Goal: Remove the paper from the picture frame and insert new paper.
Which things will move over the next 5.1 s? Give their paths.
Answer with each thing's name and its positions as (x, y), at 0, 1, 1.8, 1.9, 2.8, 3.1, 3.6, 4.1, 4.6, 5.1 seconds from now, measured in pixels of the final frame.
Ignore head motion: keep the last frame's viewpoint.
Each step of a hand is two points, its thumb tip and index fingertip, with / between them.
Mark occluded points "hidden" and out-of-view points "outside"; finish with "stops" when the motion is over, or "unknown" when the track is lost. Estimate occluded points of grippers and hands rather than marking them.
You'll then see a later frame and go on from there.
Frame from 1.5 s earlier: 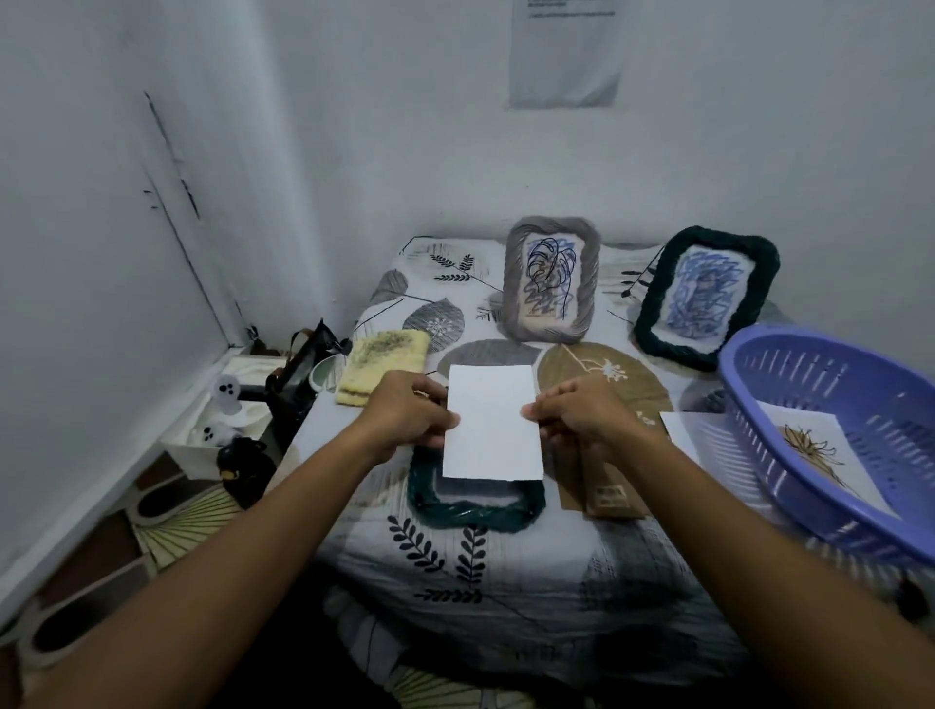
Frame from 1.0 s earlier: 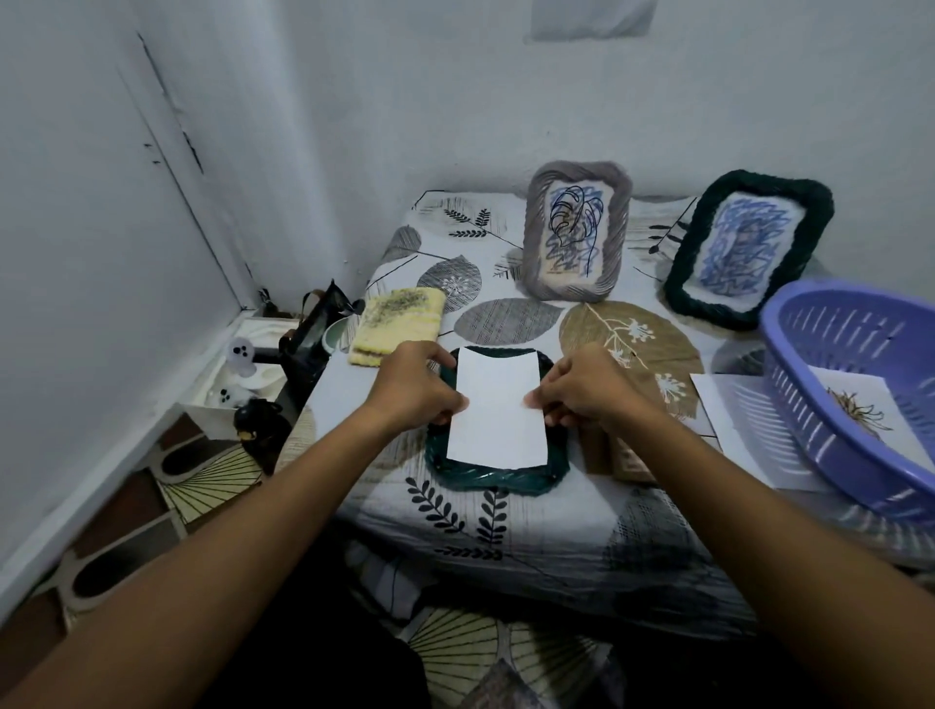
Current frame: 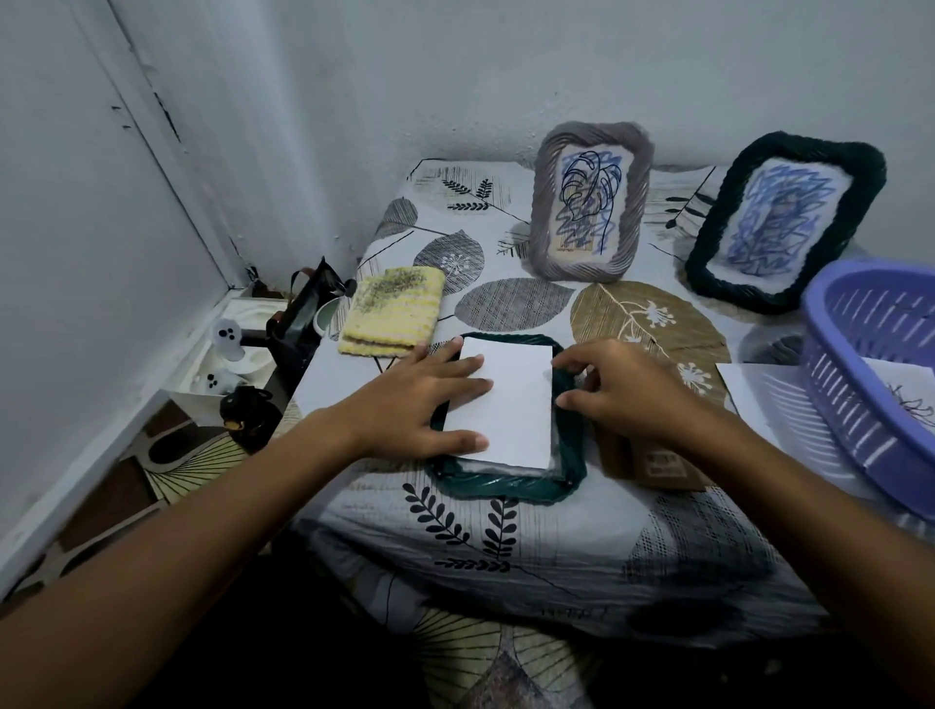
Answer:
white paper with blue scribble drawing: (501, 402) (509, 411) (510, 410) (510, 411) (511, 410) (511, 411) (511, 410) (511, 411) (513, 411) (540, 424)
left hand: (488, 441)/(492, 375) (498, 459)/(491, 390) (473, 451)/(480, 371) (472, 455)/(481, 375) (472, 457)/(470, 380) (473, 457)/(472, 380) (471, 458)/(476, 369) (468, 461)/(475, 375) (468, 464)/(475, 374) (596, 470)/(604, 351)
right hand: (554, 396)/(549, 359) (532, 459)/(526, 383) (540, 461)/(531, 379) (539, 462)/(531, 378) (539, 464)/(532, 383) (539, 462)/(533, 381) (540, 458)/(531, 379) (543, 466)/(531, 376) (539, 462)/(532, 375) (656, 372)/(651, 359)

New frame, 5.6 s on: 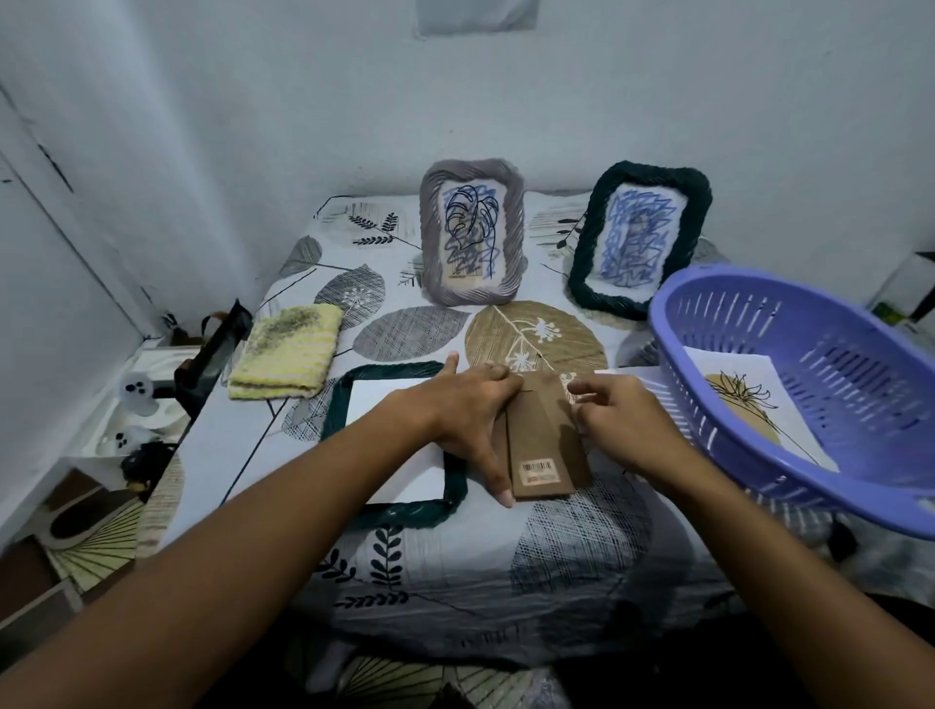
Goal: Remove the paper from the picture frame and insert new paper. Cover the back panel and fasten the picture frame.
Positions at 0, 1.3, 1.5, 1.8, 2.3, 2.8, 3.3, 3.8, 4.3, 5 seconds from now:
brown cardboard back panel: (538, 433) (512, 387) (461, 381) (407, 397) (393, 431) (393, 436) stops
left hand: (512, 499)/(523, 380) (449, 363)/(438, 336) (409, 385)/(408, 376) (361, 407)/(357, 389) (348, 442)/(339, 423) (351, 446)/(342, 433) (353, 449)/(342, 436) (353, 450)/(340, 438) (360, 448)/(354, 399) (346, 500)/(359, 397)
right hand: (570, 400)/(563, 381) (545, 387)/(546, 364) (493, 380)/(496, 355) (447, 383)/(448, 377) (426, 424)/(437, 414) (426, 432)/(439, 420) (427, 433)/(442, 423) (427, 432)/(440, 429) (425, 417)/(434, 394) (427, 478)/(424, 390)

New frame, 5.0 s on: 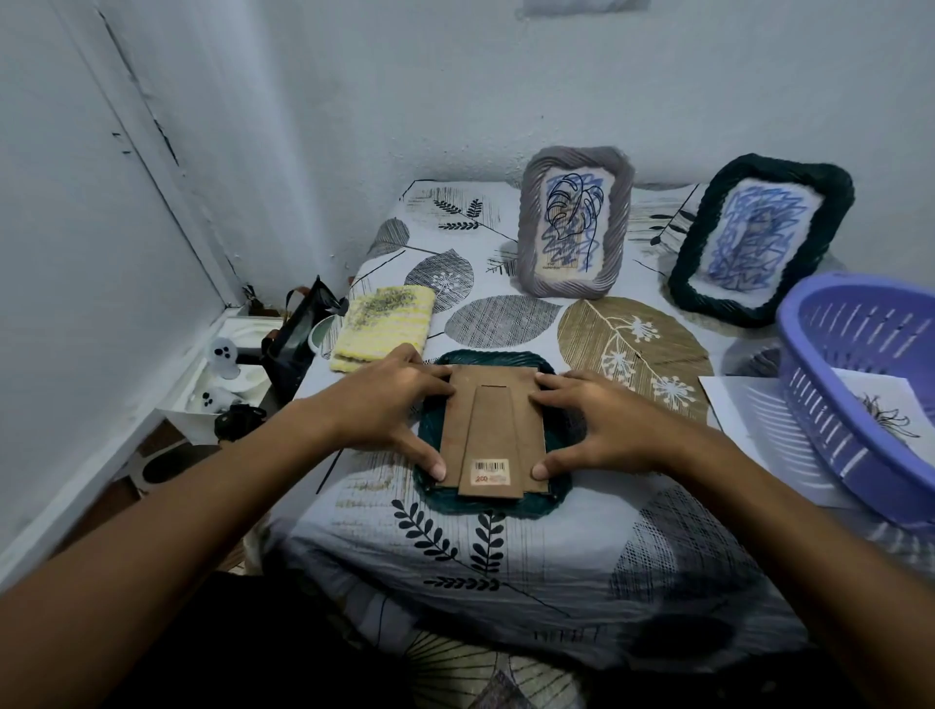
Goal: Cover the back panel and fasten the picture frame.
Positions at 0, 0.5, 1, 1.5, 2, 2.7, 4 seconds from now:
left hand: (449, 482)/(457, 381) (455, 485)/(455, 376) (457, 464)/(454, 386) (444, 362)/(455, 349) (442, 369)/(454, 358) (450, 369)/(453, 361) (449, 366)/(454, 360)
right hand: (529, 469)/(523, 380) (529, 471)/(523, 380) (531, 451)/(526, 383) (548, 363)/(536, 356) (552, 367)/(537, 360) (547, 369)/(541, 364) (543, 367)/(538, 365)

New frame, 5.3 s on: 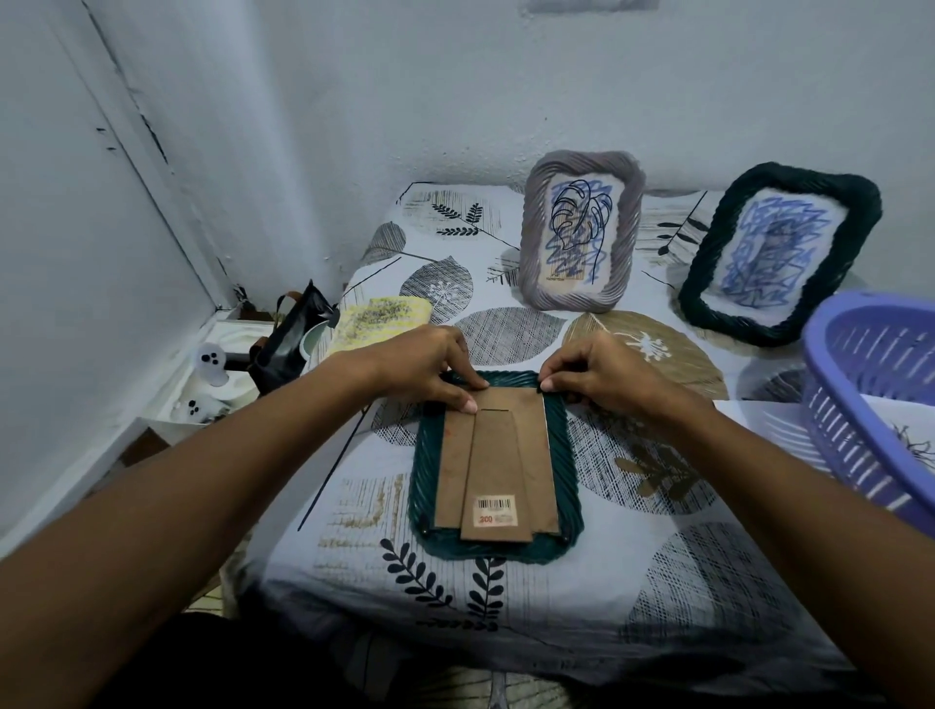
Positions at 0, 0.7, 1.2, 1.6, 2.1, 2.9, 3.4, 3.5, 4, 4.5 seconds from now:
left hand: (474, 408)/(488, 383) (444, 386)/(454, 379) (444, 381)/(454, 366) (425, 494)/(420, 485) (432, 513)/(422, 505) (429, 512)/(423, 504) (437, 520)/(430, 511) (438, 519)/(432, 510) (451, 513)/(437, 502) (442, 507)/(438, 502)
right hand: (543, 385)/(539, 383) (545, 384)/(539, 382) (553, 387)/(543, 375) (557, 502)/(559, 488) (563, 521)/(566, 511) (585, 530)/(556, 505) (562, 540)/(555, 505) (558, 546)/(558, 504) (570, 523)/(573, 493) (574, 512)/(570, 494)

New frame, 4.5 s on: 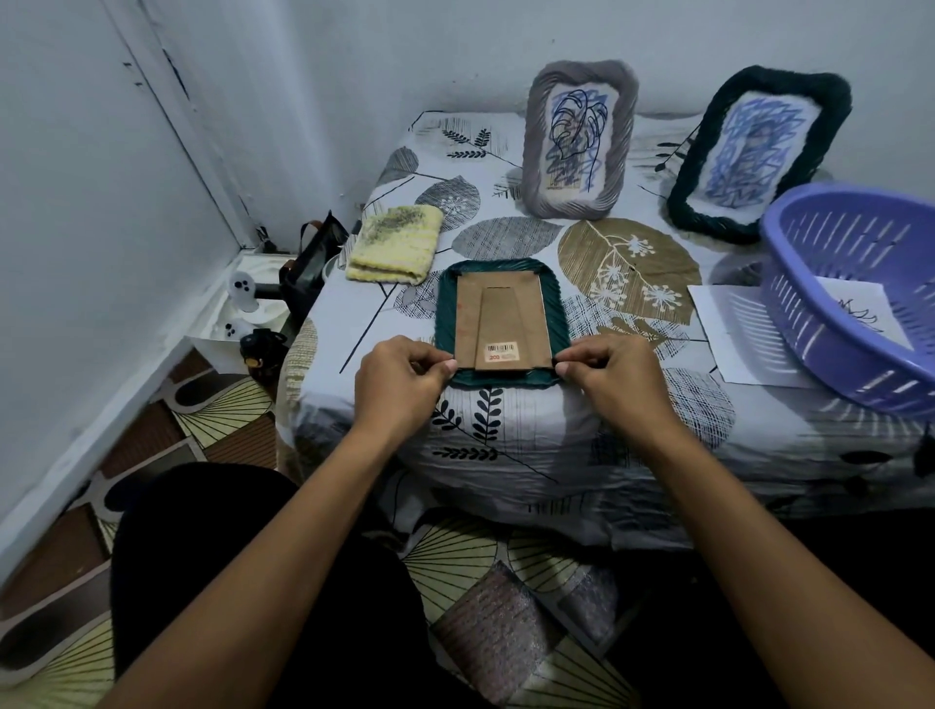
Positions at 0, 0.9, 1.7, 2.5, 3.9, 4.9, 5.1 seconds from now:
left hand: (453, 357)/(449, 355) (447, 364)/(449, 358) (452, 360)/(453, 349) (469, 297)/(456, 278) (449, 356)/(448, 351) (452, 364)/(452, 363) (453, 364)/(453, 364)
right hand: (558, 359)/(556, 347) (559, 358)/(554, 350) (560, 358)/(553, 346) (556, 284)/(548, 267) (556, 349)/(550, 343) (557, 360)/(549, 356) (556, 360)/(551, 356)

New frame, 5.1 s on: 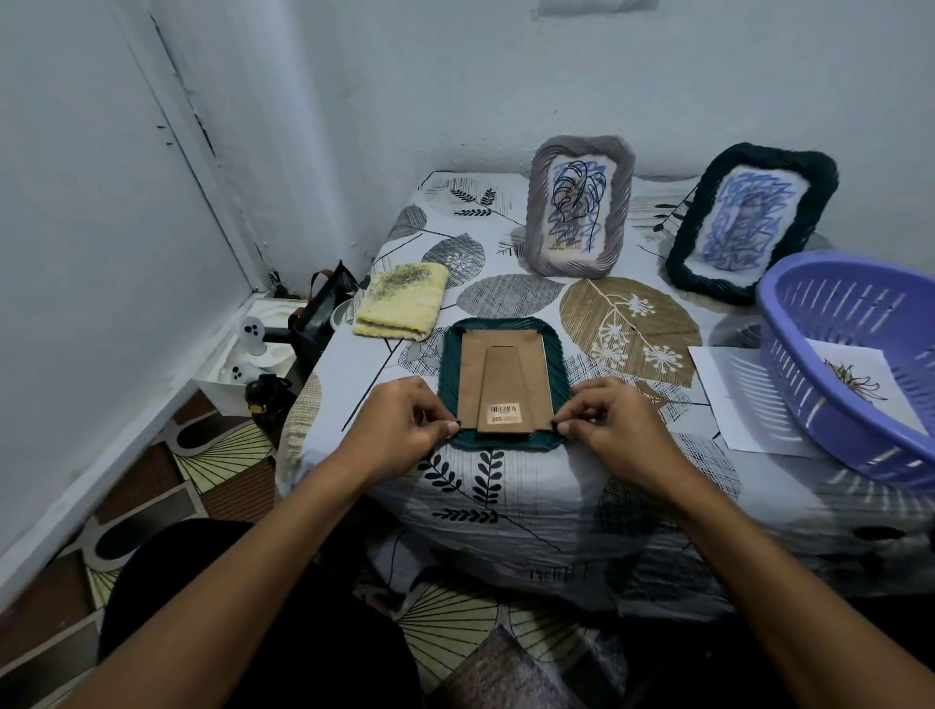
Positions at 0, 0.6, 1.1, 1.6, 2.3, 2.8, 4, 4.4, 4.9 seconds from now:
brown cardboard back panel: (503, 380) (503, 380) (503, 380) (503, 380) (516, 320) (534, 332) hidden hidden hidden
dark green woven picture frame: (503, 383) (503, 383) (503, 383) (503, 383) (516, 321) (542, 313) (547, 364) (550, 374) (547, 376)
left hand: (455, 424)/(454, 424) (455, 424)/(452, 425) (456, 425)/(453, 426) (443, 375)/(437, 359) (456, 312)/(451, 292) (597, 254)/(584, 265) (499, 351)/(489, 348) (507, 361)/(492, 367) (511, 361)/(495, 364)
right hand: (558, 422)/(552, 418) (557, 424)/(551, 423) (560, 424)/(554, 418) (587, 365)/(581, 355) (581, 328)/(584, 308) (588, 290)/(592, 269) (603, 356)/(602, 348) (598, 361)/(605, 363) (597, 364)/(605, 369)

